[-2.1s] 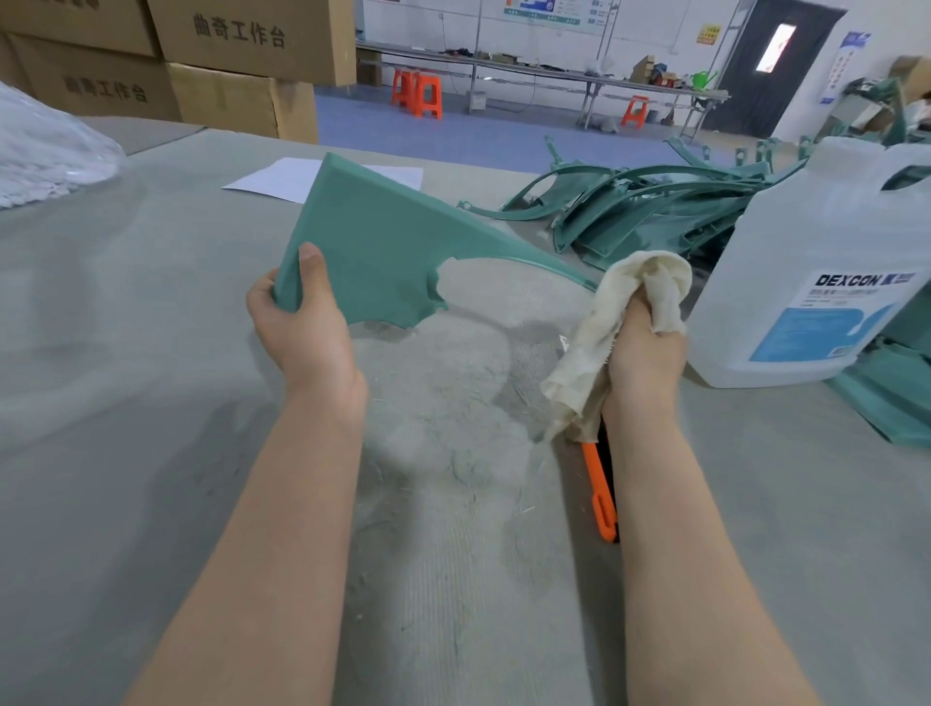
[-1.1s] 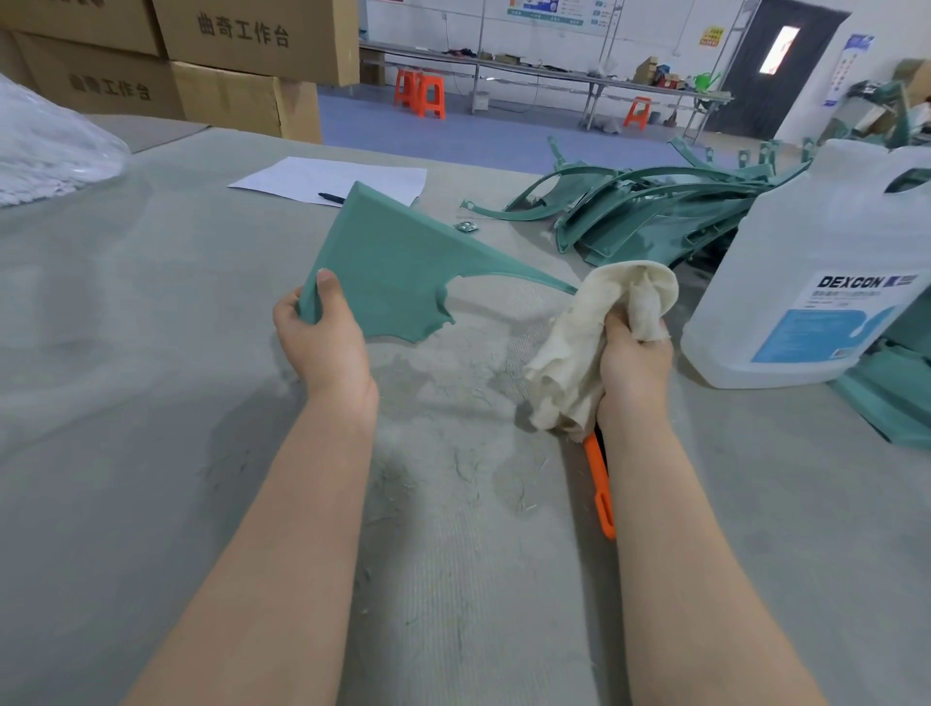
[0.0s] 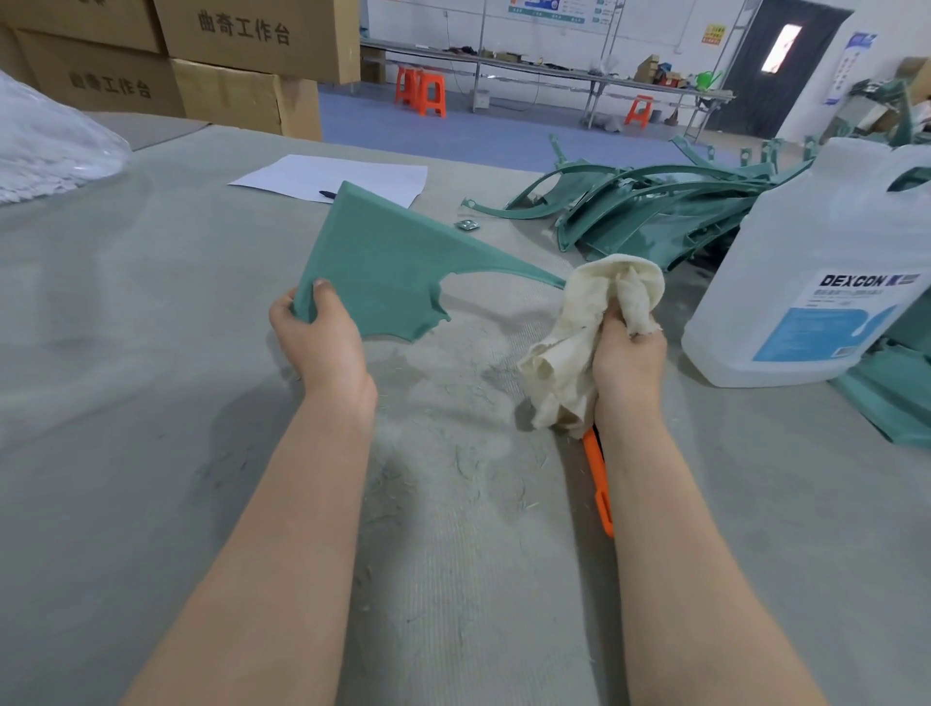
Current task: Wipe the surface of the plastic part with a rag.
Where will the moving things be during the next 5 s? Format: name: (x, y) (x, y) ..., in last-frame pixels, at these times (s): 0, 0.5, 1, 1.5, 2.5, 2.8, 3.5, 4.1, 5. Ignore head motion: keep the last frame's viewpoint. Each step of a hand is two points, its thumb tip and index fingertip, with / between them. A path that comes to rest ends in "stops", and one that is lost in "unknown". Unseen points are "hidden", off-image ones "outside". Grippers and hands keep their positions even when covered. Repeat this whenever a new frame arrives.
green plastic part with a long thin arm: (387, 266) (389, 266) (390, 264) (391, 268) (461, 280) (474, 321) (446, 272) (504, 284) (502, 289)
off-white rag: (582, 329) (582, 329) (577, 324) (569, 339) (658, 334) (661, 339) (654, 328) (599, 321) (577, 277)
left hand: (315, 285)/(307, 289) (322, 289)/(312, 290) (326, 294)/(319, 293) (325, 295)/(318, 295) (432, 266)/(396, 325) (453, 301)/(458, 320) (428, 275)/(440, 272) (479, 301)/(495, 303) (494, 294)/(505, 306)
right hand: (615, 303)/(599, 308) (613, 306)/(599, 307) (610, 298)/(606, 276) (600, 291)/(609, 284) (724, 302)/(696, 301) (729, 313)/(709, 311) (692, 321)/(725, 280) (639, 307)/(662, 273) (562, 287)/(572, 253)

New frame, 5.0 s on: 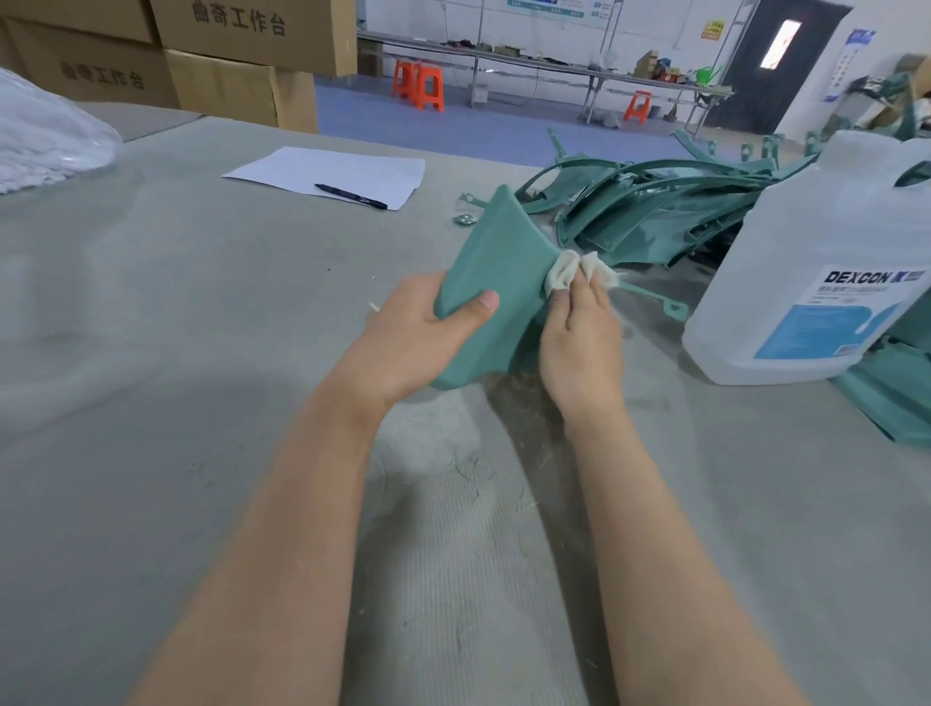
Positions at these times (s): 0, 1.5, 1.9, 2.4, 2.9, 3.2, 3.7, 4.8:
green plastic part with a long thin arm: (502, 284) (453, 223) (395, 217) (438, 251) (490, 290) (490, 305) (493, 306) (482, 306)
off-white rag: (577, 272) (497, 245) (407, 273) (553, 280) (577, 272) (563, 302) (560, 310) (553, 275)
left hand: (494, 289)/(505, 302) (448, 238)/(480, 242) (342, 225)/(422, 234) (410, 240)/(437, 241) (485, 289)/(493, 272) (476, 280)/(486, 276) (473, 278)/(484, 272) (470, 276)/(482, 280)
right hand: (563, 283)/(573, 248) (477, 286)/(483, 248) (396, 308)/(396, 273) (579, 267)/(568, 267) (564, 270)/(557, 276) (560, 276)/(536, 303) (574, 275)/(547, 305) (543, 269)/(547, 266)

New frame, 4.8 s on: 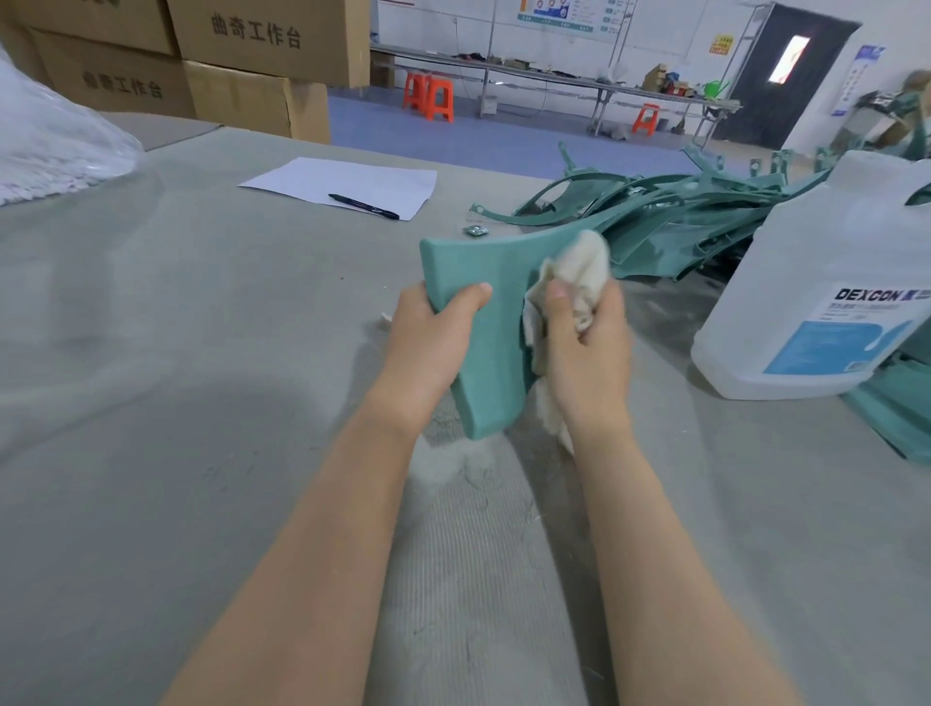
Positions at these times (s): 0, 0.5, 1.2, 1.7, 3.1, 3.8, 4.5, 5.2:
green plastic part with a long thin arm: (495, 317) (509, 332) (530, 336) (536, 336) (532, 347) (477, 327) (459, 314) (518, 325)
off-white rag: (564, 288) (576, 314) (581, 328) (616, 299) (605, 319) (554, 305) (509, 300) (600, 300)
left hand: (483, 288)/(494, 293) (501, 294)/(511, 314) (526, 292)/(524, 321) (535, 300)/(529, 324) (533, 299)/(523, 338) (461, 276)/(470, 288) (446, 262)/(458, 271) (496, 272)/(508, 291)
right hand: (555, 282)/(559, 279) (580, 284)/(562, 314) (593, 286)/(572, 320) (595, 290)/(582, 297) (588, 298)/(573, 326) (546, 330)/(529, 302) (522, 299)/(498, 276) (613, 286)/(587, 299)

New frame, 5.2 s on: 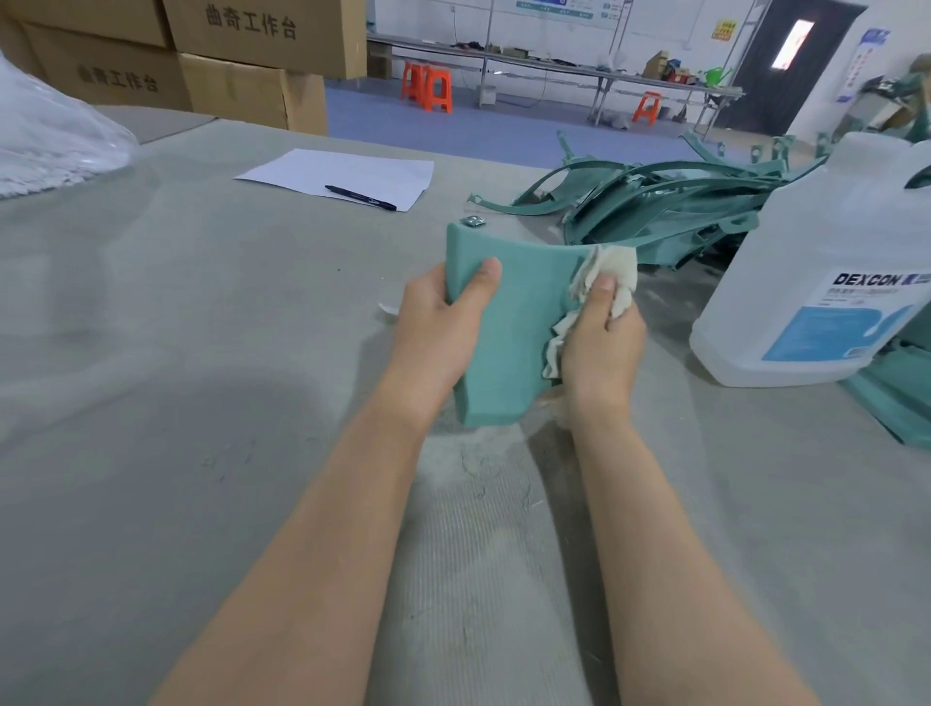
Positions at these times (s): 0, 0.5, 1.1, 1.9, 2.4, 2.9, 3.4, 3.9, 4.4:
green plastic part with a long thin arm: (514, 313) (481, 305) (460, 298) (476, 295) (504, 305) (463, 294) (518, 309) (448, 254) (499, 276)
off-white rag: (596, 288) (546, 290) (532, 285) (579, 307) (576, 298) (543, 315) (579, 303) (551, 337) (597, 283)
left hand: (491, 260)/(503, 279) (447, 247)/(462, 266) (410, 249)/(426, 261) (426, 241)/(444, 257) (468, 248)/(477, 267) (413, 246)/(433, 260) (484, 251)/(489, 264) (393, 239)/(410, 229) (457, 252)/(485, 245)
right hand: (609, 274)/(583, 287) (541, 289)/(538, 292) (533, 278)/(521, 273) (586, 275)/(558, 279) (570, 293)/(544, 305) (533, 302)/(531, 279) (577, 291)/(554, 306) (574, 275)/(531, 295) (580, 269)/(573, 309)

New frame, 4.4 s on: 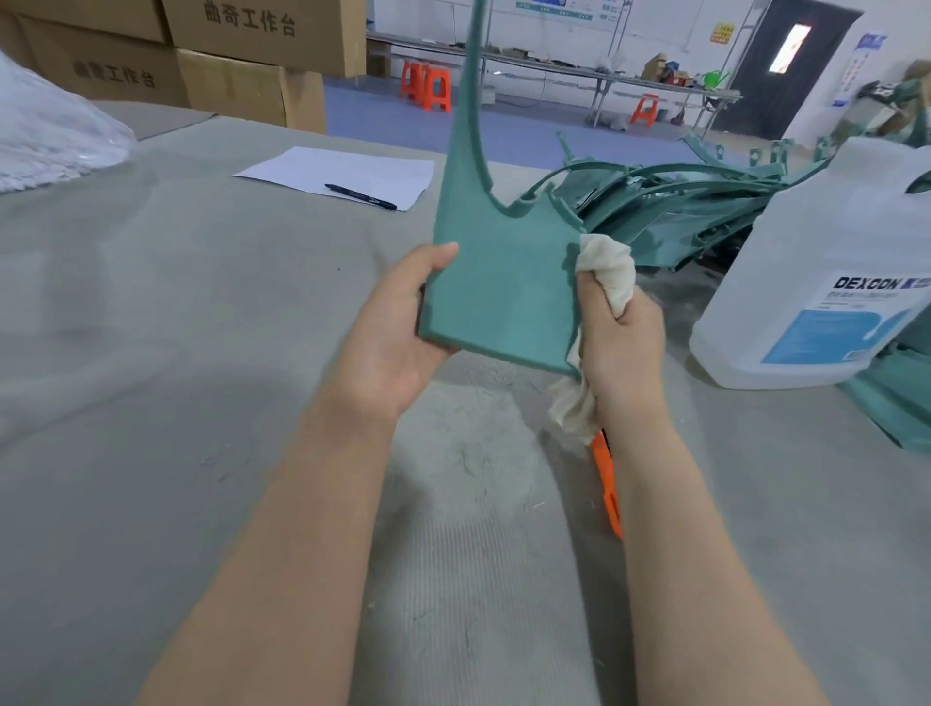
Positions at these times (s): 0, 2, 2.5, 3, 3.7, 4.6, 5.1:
green plastic part with a long thin arm: (502, 277) (501, 268) (497, 263) (513, 264) (548, 290) (538, 260) (525, 268)
off-white rag: (599, 284) (602, 341) (554, 327) (623, 347) (609, 224) (525, 394) (513, 394)
left hand: (460, 252)/(488, 245) (460, 246)/(474, 241) (473, 257)/(483, 247) (476, 262)/(482, 242) (503, 275)/(507, 267) (536, 282)/(554, 268) (535, 270)/(554, 262)
right hand: (582, 270)/(576, 310) (659, 285)/(617, 300) (575, 271)/(544, 286) (656, 297)/(646, 294) (642, 256)/(563, 244) (618, 242)/(561, 247) (568, 253)/(563, 264)

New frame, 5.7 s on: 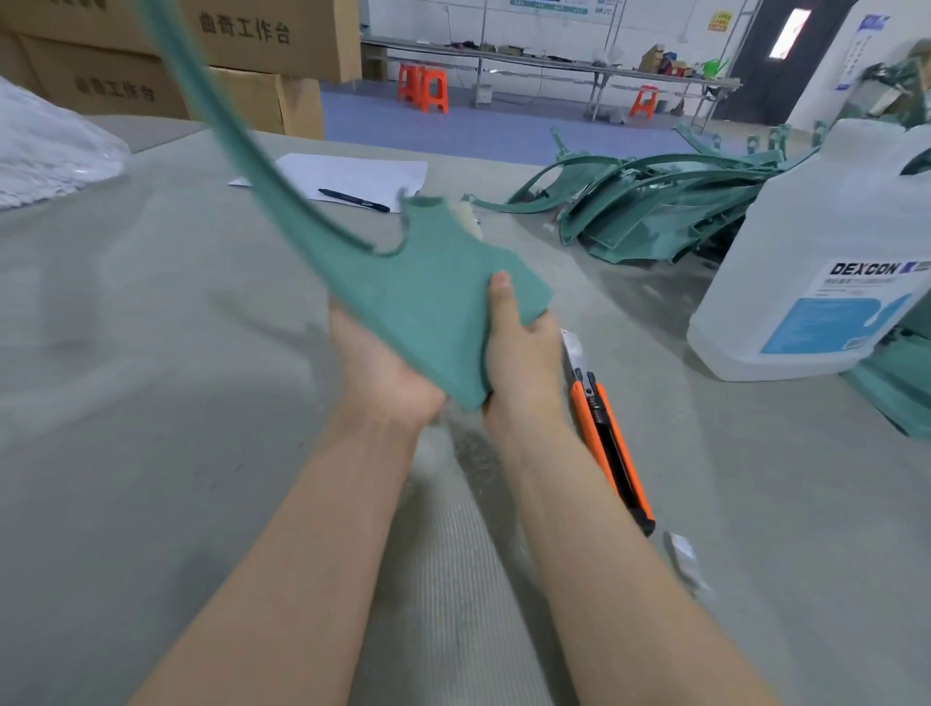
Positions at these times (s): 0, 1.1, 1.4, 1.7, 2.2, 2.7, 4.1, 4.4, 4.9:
green plastic part with a long thin arm: (433, 291) (495, 266) (496, 266) (524, 302) (538, 322) (490, 320) (514, 319) (464, 350) (488, 354)
off-white rag: (465, 218) (494, 394) (457, 393) (452, 404) (489, 264) (410, 242) (464, 276) (415, 252) (438, 262)
left hand: (373, 250)/(449, 234) (483, 280)/(496, 264) (485, 268)/(493, 275) (525, 288)/(533, 309) (441, 224)/(490, 224) (395, 234)/(436, 285) (462, 257)/(476, 298) (395, 224)/(430, 258) (428, 256)/(461, 273)
right hand: (494, 276)/(491, 294) (541, 273)/(580, 291) (539, 258)/(559, 252) (542, 264)/(557, 279) (543, 274)/(577, 318) (507, 276)/(559, 323) (528, 273)/(574, 317) (474, 312)/(532, 350) (495, 310)/(561, 347)

